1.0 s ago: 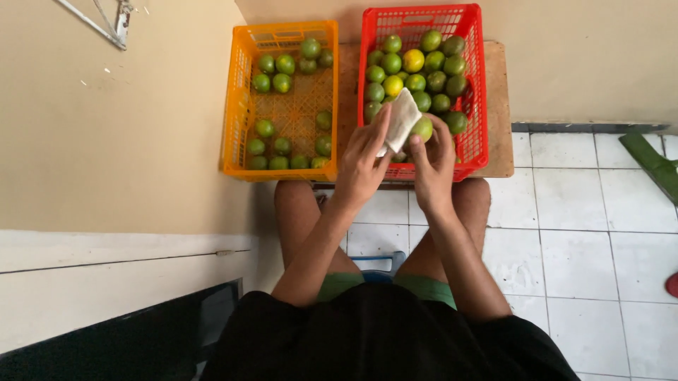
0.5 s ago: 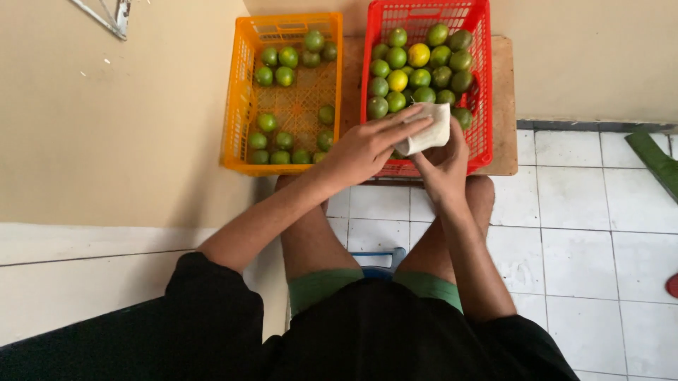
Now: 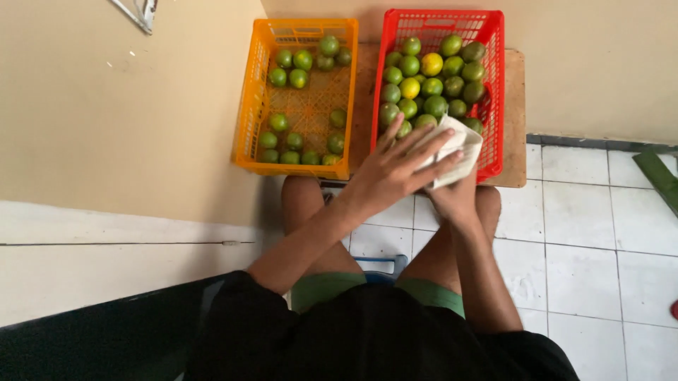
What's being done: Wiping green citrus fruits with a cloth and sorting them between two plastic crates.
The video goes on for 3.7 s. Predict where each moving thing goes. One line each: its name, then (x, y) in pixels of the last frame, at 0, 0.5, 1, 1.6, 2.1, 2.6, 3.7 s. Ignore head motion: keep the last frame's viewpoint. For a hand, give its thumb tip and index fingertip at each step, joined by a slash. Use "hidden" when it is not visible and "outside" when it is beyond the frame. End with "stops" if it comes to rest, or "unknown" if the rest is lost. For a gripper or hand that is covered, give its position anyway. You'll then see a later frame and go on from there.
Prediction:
white cloth with black print: (453, 150) (429, 141) (443, 147) (428, 150) (440, 156) stops
green citrus fruit: (427, 143) (422, 148) (417, 143) (418, 153) stops
left hand: (436, 159)/(463, 154) (415, 164)/(425, 151) (420, 159)/(423, 128) (414, 170)/(417, 139) (425, 174)/(424, 150) (425, 175)/(418, 148) (417, 175)/(410, 146)
right hand: (407, 172)/(433, 138) (410, 163)/(436, 128) (436, 152)/(464, 129) (416, 172)/(409, 153) (450, 140)/(434, 138) (443, 147)/(434, 133) (439, 158)/(424, 139)

